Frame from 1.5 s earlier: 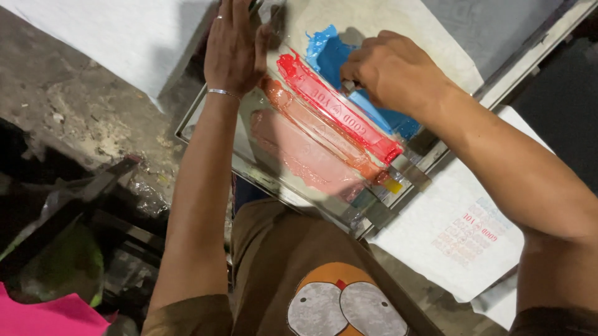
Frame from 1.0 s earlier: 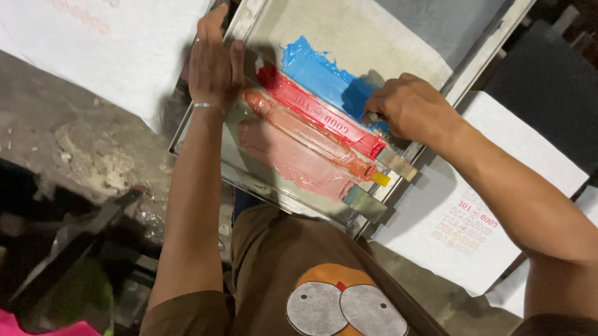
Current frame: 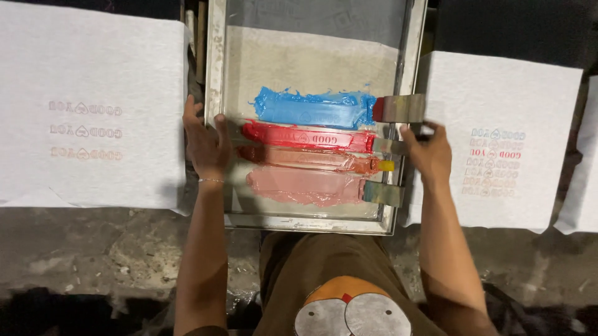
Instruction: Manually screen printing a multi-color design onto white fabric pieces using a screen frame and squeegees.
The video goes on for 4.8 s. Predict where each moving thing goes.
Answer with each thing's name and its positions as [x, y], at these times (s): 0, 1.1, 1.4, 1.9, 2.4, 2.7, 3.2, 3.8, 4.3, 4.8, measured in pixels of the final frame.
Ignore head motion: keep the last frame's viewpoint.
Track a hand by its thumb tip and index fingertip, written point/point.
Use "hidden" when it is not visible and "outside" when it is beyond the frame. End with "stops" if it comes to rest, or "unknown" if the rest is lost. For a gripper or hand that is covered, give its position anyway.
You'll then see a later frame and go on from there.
narrow beige squeegee: [390, 147] [245, 141] [284, 148] [336, 150] [276, 146] [309, 145] [344, 144] [420, 133] stops
small yellow squeegee: [384, 165] [384, 165] [384, 165] [384, 165] [384, 165] [384, 165] [384, 165] [384, 165] [409, 155] [395, 153]
left hand: [218, 115]/[189, 98] [214, 125]/[187, 107] [214, 123]/[187, 107] [210, 124]/[182, 106] [210, 125]/[185, 108] [212, 123]/[187, 108] [211, 119]/[184, 101] [220, 128]/[217, 121] [231, 124]/[231, 126] [234, 124]/[231, 124]
right hand: [400, 126]/[424, 124] [267, 138]/[251, 146] [299, 140]/[283, 148] [350, 148]/[333, 148] [293, 139]/[281, 146] [335, 136]/[313, 146] [369, 139]/[345, 142] [410, 135]/[426, 128] [417, 152]/[431, 158] [396, 159]/[407, 160]

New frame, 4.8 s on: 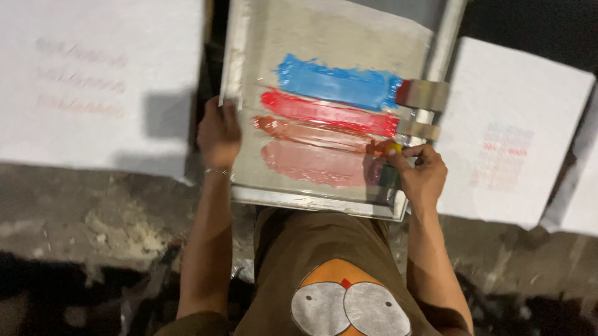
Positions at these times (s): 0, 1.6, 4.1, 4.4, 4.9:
small yellow squeegee: [392, 147] [333, 152] [325, 145] [363, 147] [420, 153]
left hand: [225, 101]/[221, 99] [213, 110]/[213, 114] [216, 109]/[217, 111] [219, 103]/[220, 110] [234, 98]/[234, 107]
right hand: [390, 153]/[401, 155] [319, 155]/[305, 153] [340, 132]/[333, 142] [375, 138]/[364, 145] [414, 155]/[425, 151]

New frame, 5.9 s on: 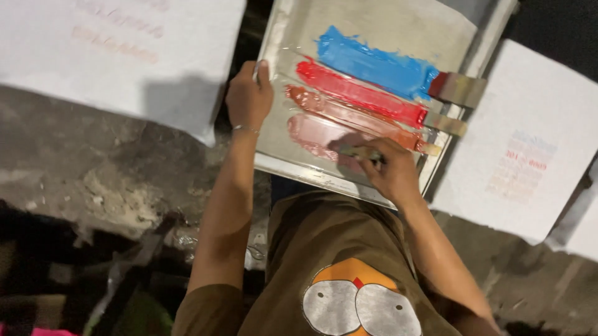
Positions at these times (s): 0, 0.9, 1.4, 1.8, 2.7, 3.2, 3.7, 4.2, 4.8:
metal screen printing frame: [378, 58] [378, 58] [378, 58] [378, 58] [347, 32] [361, 46] [396, 60] [342, 7] outside
squeegee with green blade: [360, 152] [372, 156] [300, 136] [341, 153] [381, 170] [409, 171] [444, 183] [396, 133] [362, 115]
left hand: [261, 64]/[261, 71] [254, 66]/[249, 70] [247, 66]/[242, 73] [248, 70]/[244, 75] [227, 63]/[222, 78] [230, 81]/[231, 97] [271, 102]/[270, 125] [212, 23]/[203, 46] [256, 139]/[259, 148]
right hand: [361, 160]/[361, 148] [387, 163]/[361, 158] [304, 140]/[291, 139] [343, 152]/[331, 152] [396, 175]/[405, 173] [430, 174]/[430, 171] [468, 185]/[466, 188] [407, 129]/[404, 131] [363, 101]/[365, 100]

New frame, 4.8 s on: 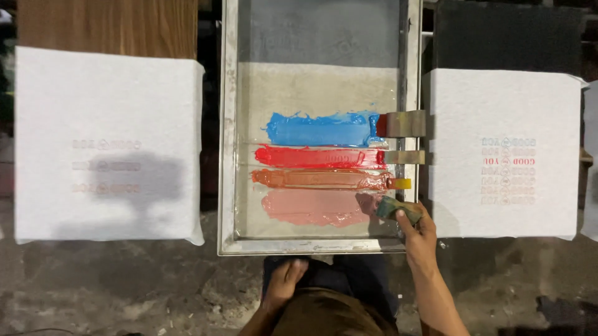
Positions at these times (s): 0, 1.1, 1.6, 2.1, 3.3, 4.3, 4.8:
squeegee with green blade: [398, 210] [392, 197] [386, 189] [387, 192] [382, 195] [302, 199] [246, 198]
left hand: [299, 262]/[304, 268] [301, 224]/[304, 225] [296, 212]/[299, 213] [287, 209]/[290, 209] [262, 198]/[264, 197] [197, 185]/[192, 182] [205, 180]/[206, 181]
right hand: [399, 209]/[400, 205] [391, 196]/[392, 193] [386, 189]/[384, 186] [388, 195]/[387, 192] [383, 197]/[383, 195] [295, 203]/[301, 196] [255, 194]/[241, 203]

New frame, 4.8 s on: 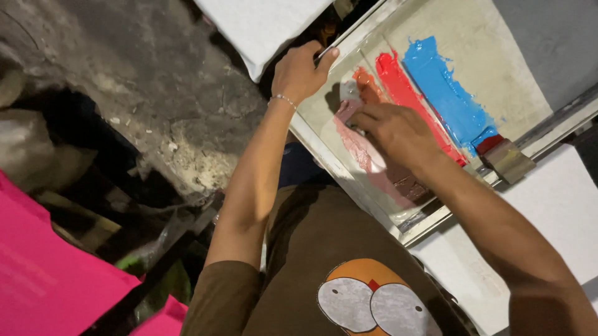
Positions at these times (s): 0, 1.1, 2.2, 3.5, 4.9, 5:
small yellow squeegee: [465, 225] [465, 225] [465, 225] [430, 205] [412, 159] [419, 172]
squeegee with green blade: [353, 116] [354, 119] [423, 204] [428, 222] stops
left hand: [336, 51]/[322, 52] [331, 48]/[318, 57] [327, 41]/[309, 54] [335, 61]/[324, 69] [334, 54]/[320, 62] [334, 53]/[320, 59]
right hand: [370, 123]/[348, 117] [384, 124]/[360, 121] [425, 206]/[432, 205] [445, 198]/[446, 207] [431, 152]/[413, 156] [439, 166]/[424, 169]

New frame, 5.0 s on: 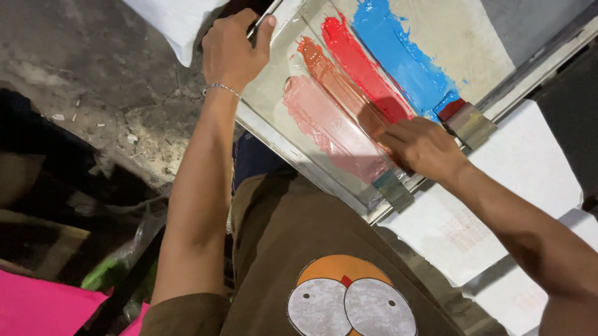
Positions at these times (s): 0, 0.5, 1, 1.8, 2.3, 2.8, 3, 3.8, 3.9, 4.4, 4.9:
narrow beige squeegee: [441, 155] [441, 155] [441, 155] [441, 155] [441, 155] [441, 155] [441, 155] [441, 155] [441, 155] [427, 145] [337, 46]
small yellow squeegee: [384, 139] [340, 82] [375, 124] [358, 104] [371, 110] [368, 104] [392, 131] [417, 177] [420, 178] [405, 180] [405, 180]
left hand: [271, 19]/[259, 26] [269, 19]/[254, 34] [271, 18]/[257, 33] [272, 18]/[257, 36] [273, 16]/[258, 36] [275, 15]/[257, 33] [275, 10]/[253, 34] [279, 29]/[271, 45] [279, 30]/[269, 45] [270, 38]/[260, 46] [268, 34]/[255, 43]
right hand: [400, 135]/[384, 140] [340, 79]/[344, 86] [396, 122]/[386, 133] [382, 100]/[371, 112] [389, 104]/[357, 100] [391, 99]/[382, 114] [412, 126]/[404, 138] [418, 179]/[430, 184] [429, 176]/[445, 187] [424, 145]/[433, 151] [357, 54]/[336, 48]

